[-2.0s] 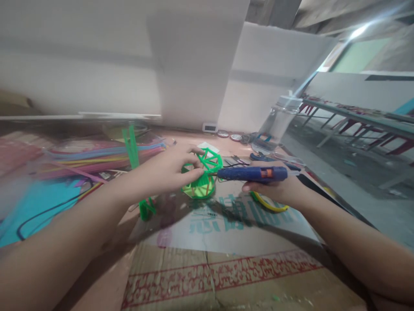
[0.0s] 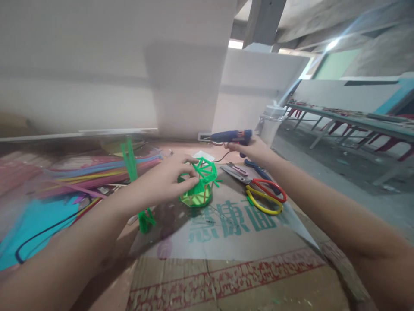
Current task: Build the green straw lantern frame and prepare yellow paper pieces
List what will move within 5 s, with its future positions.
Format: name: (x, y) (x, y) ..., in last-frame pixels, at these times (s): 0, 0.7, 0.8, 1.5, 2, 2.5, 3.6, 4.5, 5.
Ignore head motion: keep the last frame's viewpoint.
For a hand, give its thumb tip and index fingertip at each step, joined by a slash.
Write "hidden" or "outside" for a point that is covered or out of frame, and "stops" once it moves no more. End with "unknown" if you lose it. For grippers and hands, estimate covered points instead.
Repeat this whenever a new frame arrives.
blue hot glue gun: (232, 136) (217, 149) stops
short green straw piece: (217, 184) (217, 184) (217, 184) (214, 178) (213, 174) (219, 173) (211, 183) (207, 184) (205, 185)
left hand: (201, 180)/(195, 186) (201, 180)/(195, 187) (201, 179)/(195, 187) (200, 175)/(198, 181) (207, 175)/(210, 173) (207, 171)/(207, 173) (209, 177)/(207, 182) (201, 177)/(199, 182) (202, 177)/(198, 186)
right hand: (226, 145)/(226, 144) (228, 153)/(230, 150) (229, 161)/(230, 162) (227, 168)/(227, 172) (216, 179)/(215, 176) (223, 175)/(215, 170) (212, 187)/(213, 195) (209, 190)/(211, 200) (203, 190)/(209, 201)

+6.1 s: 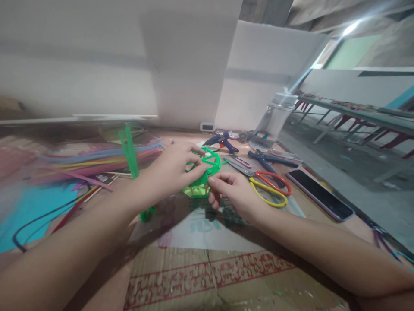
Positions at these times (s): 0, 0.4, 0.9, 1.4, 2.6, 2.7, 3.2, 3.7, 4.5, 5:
left hand: (209, 166)/(202, 176) (209, 166)/(202, 176) (206, 165)/(203, 171) (204, 166)/(203, 175) (200, 158)/(199, 162) (199, 157)/(198, 161) (199, 165)/(201, 168) (208, 167)/(203, 173) (209, 170)/(200, 179) (205, 170)/(196, 178)
right hand: (205, 178)/(210, 190) (203, 178)/(208, 190) (207, 178)/(209, 191) (204, 179)/(208, 190) (220, 163)/(224, 182) (227, 155)/(234, 176) (222, 164)/(224, 172) (218, 174)/(213, 177) (232, 155)/(230, 156) (230, 165)/(221, 158)

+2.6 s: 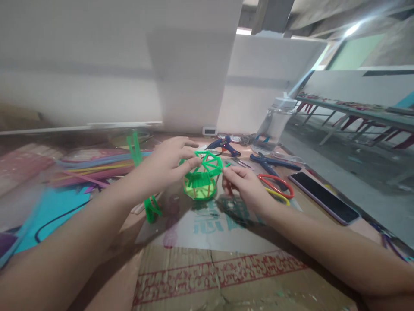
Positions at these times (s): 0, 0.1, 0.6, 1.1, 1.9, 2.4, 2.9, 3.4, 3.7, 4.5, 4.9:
green straw lantern frame: (202, 175) (203, 176) (204, 176) (205, 175) (206, 176) (206, 176) (205, 176) (209, 179) (212, 182) (212, 179) (209, 179)
short green straw piece: (228, 164) (228, 164) (228, 164) (228, 164) (228, 164) (228, 165) (229, 161) (233, 165) (228, 170) (225, 181) (227, 173)
left hand: (202, 161)/(202, 166) (201, 161)/(201, 164) (201, 169)/(204, 171) (211, 170)/(206, 176) (211, 173)/(202, 182) (208, 173)/(199, 181) (204, 159)/(203, 163) (220, 172)/(218, 175) (222, 175)/(228, 167) (220, 177)/(217, 179) (210, 161)/(200, 172)
right hand: (222, 167)/(225, 185) (228, 158)/(235, 179) (224, 167)/(226, 174) (221, 177)/(216, 180) (234, 158)/(232, 159) (232, 168)/(223, 161) (231, 159)/(228, 160) (232, 166)/(237, 174) (227, 173)/(234, 180) (227, 185)/(228, 188) (226, 173)/(231, 179)

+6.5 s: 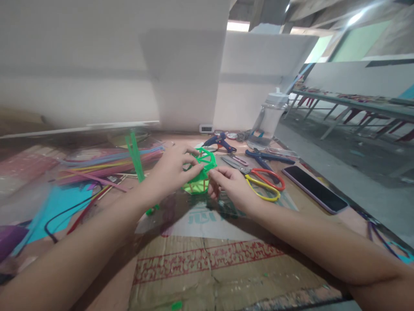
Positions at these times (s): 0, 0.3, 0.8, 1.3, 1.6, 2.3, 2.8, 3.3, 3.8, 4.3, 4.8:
blue hot glue gun: (217, 140) (217, 140) (217, 140) (217, 140) (217, 140) (217, 140) (232, 127) (243, 152) (239, 161) stops
left hand: (206, 165)/(199, 175) (205, 165)/(199, 175) (204, 164)/(199, 174) (201, 163)/(200, 169) stops
right hand: (205, 171)/(209, 183) (202, 175)/(208, 183) (202, 174)/(208, 183) (216, 168)/(221, 176) (221, 176)/(225, 183) (223, 151)/(225, 142) (228, 139)/(229, 140) (236, 166)/(241, 168) (231, 176)/(241, 173) stops

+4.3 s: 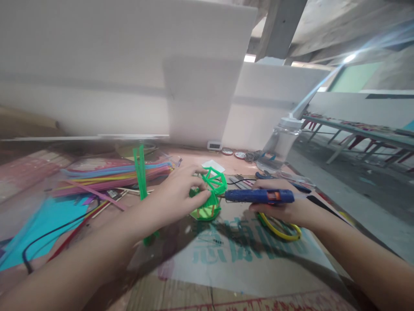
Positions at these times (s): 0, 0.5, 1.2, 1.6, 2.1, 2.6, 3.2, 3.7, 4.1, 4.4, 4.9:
blue hot glue gun: (260, 197) (260, 197) (259, 197) (259, 195) (261, 199) (261, 197) (269, 190) (261, 196) (261, 202) (271, 186) (235, 152)
right hand: (248, 208)/(260, 205) (245, 208)/(258, 204) (244, 207)/(258, 204) (244, 205)/(258, 203) (244, 210)/(258, 206) (244, 207)/(257, 204) (251, 202)/(263, 200) (246, 206)/(258, 202) (248, 213)/(260, 206) (253, 193)/(258, 189) (228, 159)/(230, 157)

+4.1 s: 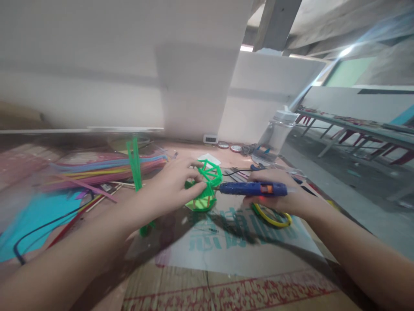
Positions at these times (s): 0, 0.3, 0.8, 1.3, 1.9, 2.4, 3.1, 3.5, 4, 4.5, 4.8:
blue hot glue gun: (254, 189) (263, 173) (230, 145) (224, 154) stops
short green straw piece: hidden hidden hidden hidden hidden (226, 193) (218, 190) (219, 187) (215, 186) stops
left hand: (207, 184)/(201, 192) (207, 183)/(200, 192) (210, 184)/(199, 194) (207, 184)/(198, 192) (207, 184)/(201, 192) (209, 179)/(208, 178) (215, 188)/(211, 189) (207, 180)/(201, 182) (209, 184)/(204, 190) (207, 180)/(202, 184) (213, 179)/(206, 191)
right hand: (242, 203)/(254, 196) (247, 184)/(253, 180) (224, 153)/(225, 150) (234, 156)/(238, 152) (221, 206)/(215, 203) (230, 201)/(230, 205) (218, 195)/(218, 199) (218, 190)/(222, 194) (212, 194)/(217, 198) (210, 189)/(215, 197) (209, 189)/(216, 199)

